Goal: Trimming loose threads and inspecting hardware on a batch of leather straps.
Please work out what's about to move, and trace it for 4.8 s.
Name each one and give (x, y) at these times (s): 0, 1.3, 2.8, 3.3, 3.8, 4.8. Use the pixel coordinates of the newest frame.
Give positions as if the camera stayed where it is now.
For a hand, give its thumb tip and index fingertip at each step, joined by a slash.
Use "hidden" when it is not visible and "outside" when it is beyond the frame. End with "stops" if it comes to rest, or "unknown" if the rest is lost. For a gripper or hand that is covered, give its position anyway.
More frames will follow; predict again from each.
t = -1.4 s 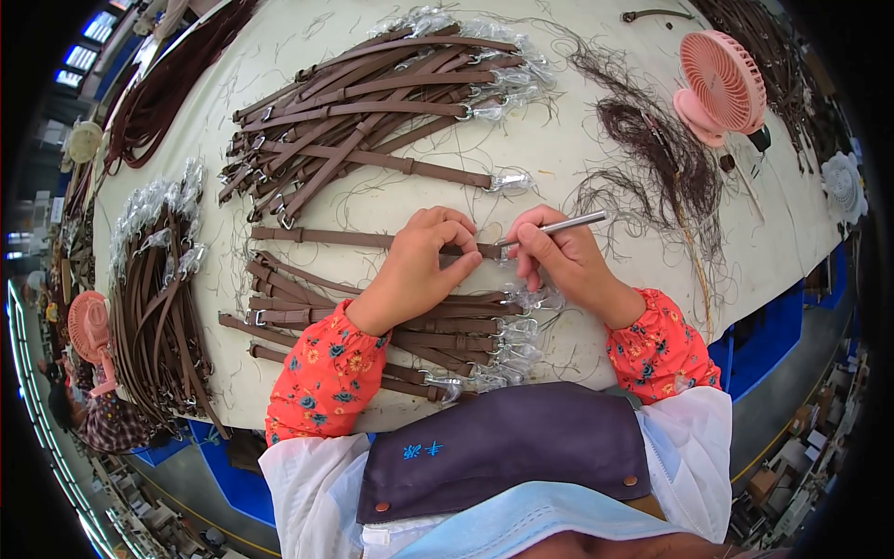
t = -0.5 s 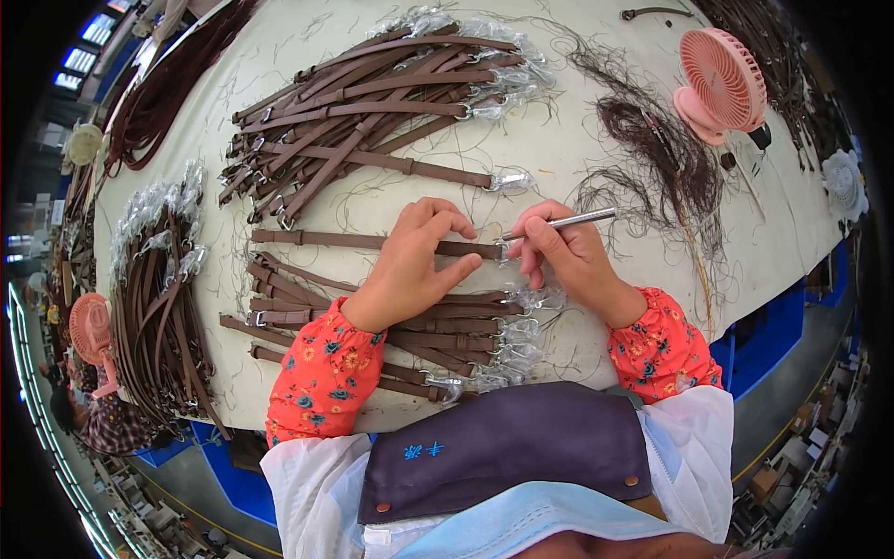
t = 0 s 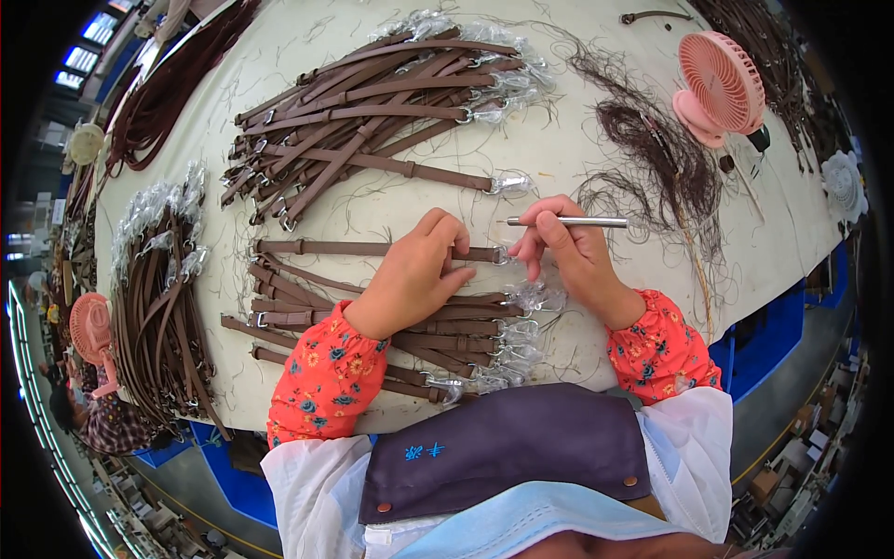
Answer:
silver pen-shaped trimming knife: (566, 221) (554, 231) (550, 233) (550, 234) (553, 236) (539, 210)
brown leather strap with clasp: (384, 250) (383, 248) (384, 259) (384, 259) (384, 266) (380, 289)
brown leather strap with clasp: (388, 165) (388, 165) (388, 165) (388, 165) (388, 165) (403, 229)
left hand: (470, 271)/(465, 249) (473, 250)/(470, 249) (476, 254)/(474, 249) (477, 256)/(476, 252) (423, 254)/(419, 246) (408, 206)/(386, 217)
right hand: (544, 218)/(523, 224) (531, 228)/(515, 255) (524, 233)/(510, 256) (524, 235)/(510, 257) (525, 234)/(514, 257) (517, 247)/(531, 240)

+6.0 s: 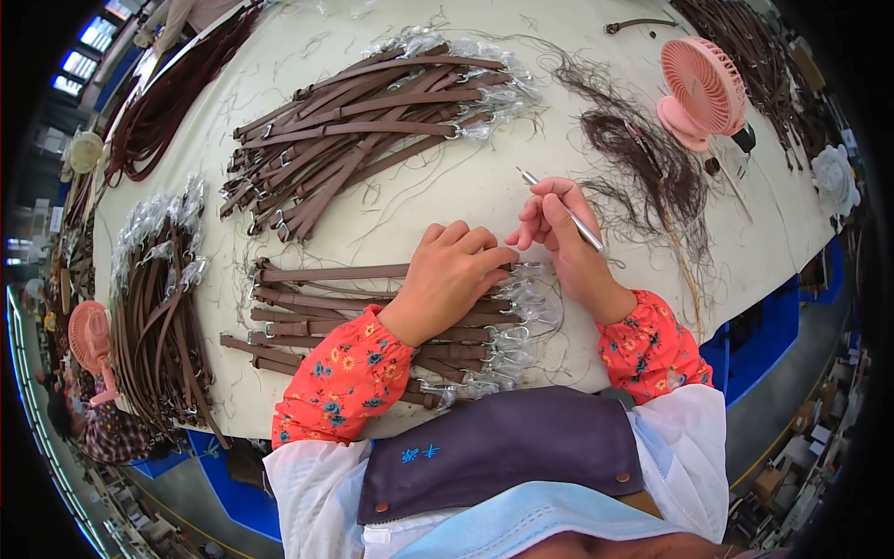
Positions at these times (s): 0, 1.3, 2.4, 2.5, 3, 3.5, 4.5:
silver pen-shaped trimming knife: (562, 210) (534, 241) (534, 239) (533, 239) (541, 248) (545, 239) (539, 233)
brown leather strap with clasp: (388, 271) (369, 268) (371, 268) (371, 268) (369, 256) (371, 275) (372, 260)
left hand: (499, 278)/(510, 257) (461, 254)/(456, 252) (460, 251)/(457, 251) (460, 251)/(457, 251) (455, 266)/(450, 254) (467, 275)/(468, 255) (456, 258)/(452, 253)
right hand: (550, 198)/(533, 193) (512, 239)/(499, 258) (513, 235)/(497, 252) (513, 236)/(497, 252) (519, 240)/(510, 238) (518, 231)/(506, 222) (515, 231)/(499, 247)

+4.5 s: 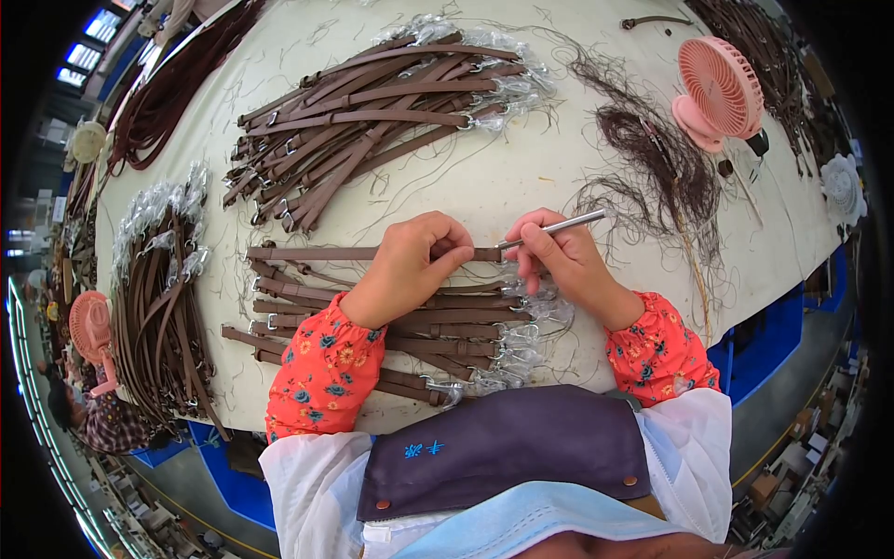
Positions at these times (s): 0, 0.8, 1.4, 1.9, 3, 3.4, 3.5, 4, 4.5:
silver pen-shaped trimming knife: (552, 229) (553, 231) (548, 233) (547, 234) (529, 260) (577, 232) (589, 230) (548, 225) (529, 249)
brown leather strap with clasp: (380, 253) (382, 254) (380, 253) (381, 253) (377, 292) (377, 292) (377, 292) hidden hidden
bunch of brown leather straps: (377, 122) (377, 122) (377, 122) (377, 122) (366, 116) (367, 120) (369, 133) (374, 216) (369, 172)
left hand: (466, 252)/(462, 246) (470, 279)/(472, 267) (472, 258)/(470, 251) (473, 257)/(469, 251) (402, 125)/(386, 79) (370, 128)/(381, 89) (365, 143)/(385, 102) (401, 257)/(377, 181) (429, 275)/(431, 262)
right hand: (527, 226)/(510, 242) (528, 227)/(510, 245) (521, 234)/(507, 253) (521, 236)/(507, 254) (506, 263)/(490, 261) (548, 226)/(536, 214) (563, 220)/(556, 207) (528, 224)/(524, 212) (514, 247)/(512, 245)

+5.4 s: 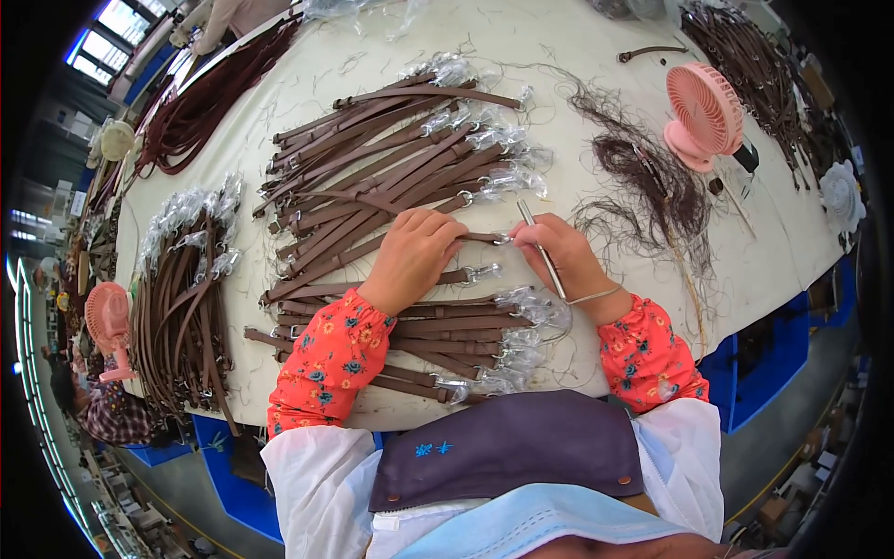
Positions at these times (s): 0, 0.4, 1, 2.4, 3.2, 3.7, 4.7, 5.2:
silver pen-shaped trimming knife: (541, 249) (536, 255) (560, 246) (548, 236) (554, 232) (555, 231) (544, 238) (544, 238)
brown leather strap with clasp: (394, 240) (395, 256) stops
left hand: (456, 243)/(460, 230) (436, 264)/(430, 257) (484, 270)/(484, 242) (479, 254)/(477, 248) (480, 250)/(476, 239) (488, 253)/(484, 250) (482, 254)/(478, 251) (482, 255)/(477, 253)
right hand: (527, 244)/(524, 239) (522, 259)/(515, 249) (549, 252)/(544, 243) (522, 235)/(513, 253) (531, 227)/(517, 243) (536, 225)/(521, 242) (521, 235)/(510, 253) (521, 236)/(510, 253)

